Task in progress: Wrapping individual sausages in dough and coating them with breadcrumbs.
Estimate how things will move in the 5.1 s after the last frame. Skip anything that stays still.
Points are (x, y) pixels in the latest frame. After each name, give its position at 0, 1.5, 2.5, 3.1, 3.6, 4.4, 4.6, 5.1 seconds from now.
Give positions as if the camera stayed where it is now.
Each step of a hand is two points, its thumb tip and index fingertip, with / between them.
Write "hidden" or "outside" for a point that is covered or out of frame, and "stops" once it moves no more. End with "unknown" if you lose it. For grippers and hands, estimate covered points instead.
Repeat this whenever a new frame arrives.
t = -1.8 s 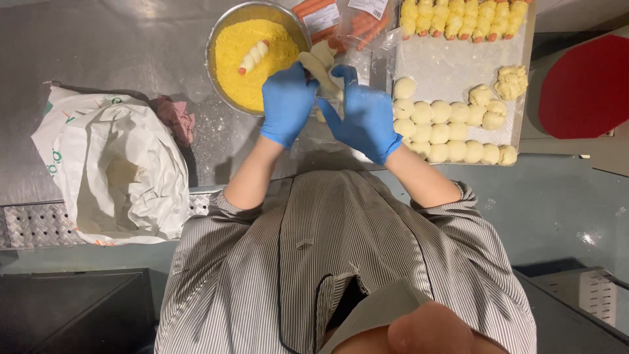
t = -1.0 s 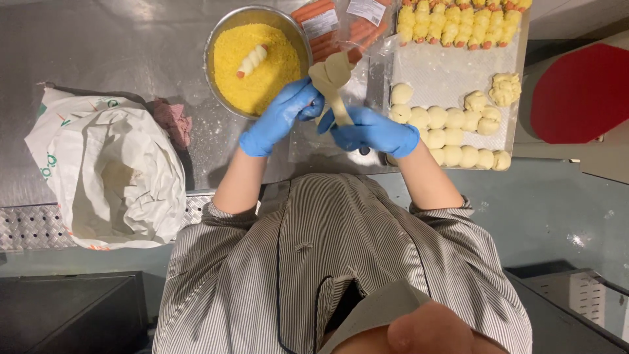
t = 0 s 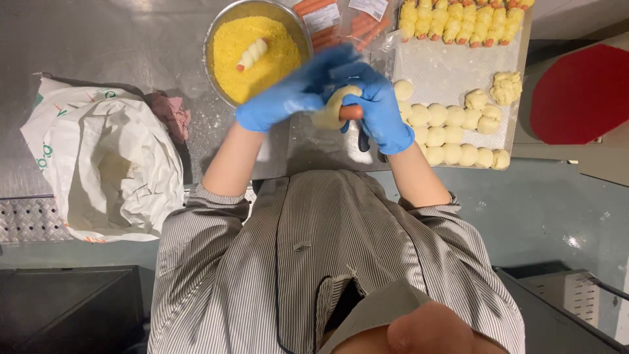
dough-wrapped sausage: (335, 110) (343, 103) (338, 87) (340, 90) (339, 85) (341, 80) (344, 83) (355, 93)
left hand: (330, 96)/(332, 85) (354, 124)/(357, 73) (354, 92)/(343, 44) (357, 91)/(350, 66) (359, 91)/(342, 65) (357, 84)/(345, 66) (361, 84)/(350, 69) (357, 107)/(371, 94)
right hand: (343, 94)/(336, 82) (359, 95)/(363, 83) (351, 90)/(353, 71) (354, 93)/(361, 80) (345, 93)/(356, 82) (339, 95)/(364, 71) (345, 92)/(359, 76) (368, 89)/(378, 81)

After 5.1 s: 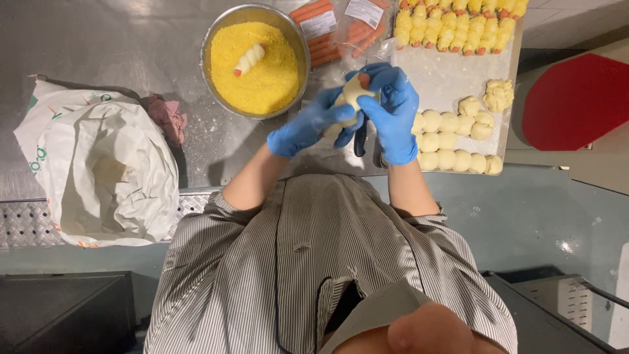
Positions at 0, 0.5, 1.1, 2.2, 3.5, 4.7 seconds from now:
dough-wrapped sausage: (349, 100) (355, 103) (319, 73) (249, 53) (253, 58) (253, 58)
piece of pale dough: hidden hidden hidden (404, 89) (439, 91) (94, 163)
left hand: (351, 114)/(364, 101) (360, 119)/(369, 105) (319, 74)/(329, 65) (264, 37)/(267, 45) (291, 83)/(293, 71) (64, 188)/(33, 174)
right hand: (362, 96)/(371, 88) (366, 91)/(360, 76) (452, 71)/(429, 20) (528, 100)/(564, 85) (445, 94)/(442, 84) (115, 146)/(110, 143)

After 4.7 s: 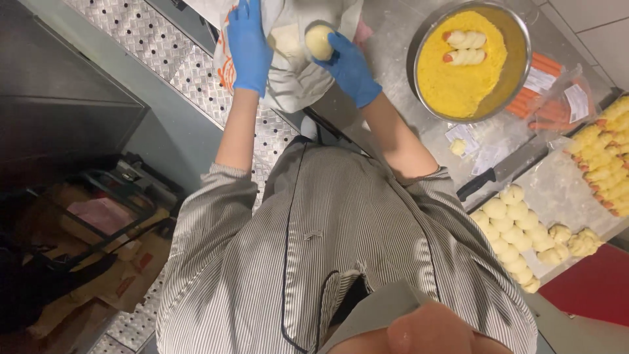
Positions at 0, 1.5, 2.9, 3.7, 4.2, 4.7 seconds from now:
piece of pale dough: (319, 41) (320, 37) (365, 5) (582, 179) outside outside
left hand: (260, 32)/(256, 0) (267, 14)/outside (358, 19)/(362, 4) (529, 144)/(540, 141) (588, 216)/(601, 218) (593, 227)/(604, 226)
right hand: (332, 37)/(323, 28) (328, 50)/(322, 44) (370, 29)/(375, 8) (550, 180)/(565, 169) (608, 266)/(619, 258) (588, 270)/(597, 267)

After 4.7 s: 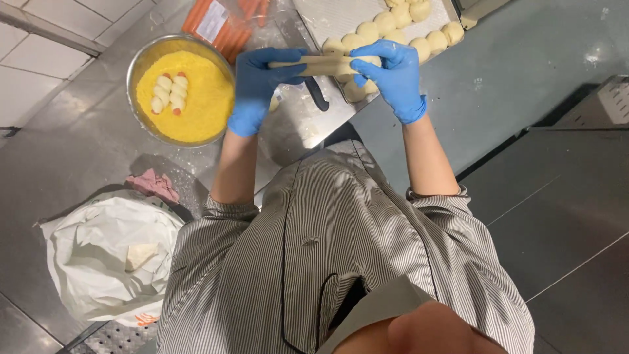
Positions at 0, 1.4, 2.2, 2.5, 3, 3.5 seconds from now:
piece of pale dough: (324, 66) (314, 87) (278, 96) (279, 98) (324, 73) (409, 90)
left hand: (299, 67)/(301, 53) (296, 46)/(315, 70) (197, 39)/(215, 75) (205, 44)/(219, 47) (285, 33)/(287, 43) (271, 7)/outside
right hand: (356, 68)/(354, 57) (324, 99)/(328, 86) (302, 120)/(306, 110) (300, 116)/(302, 102) (326, 84)/(324, 77) (407, 94)/(403, 94)

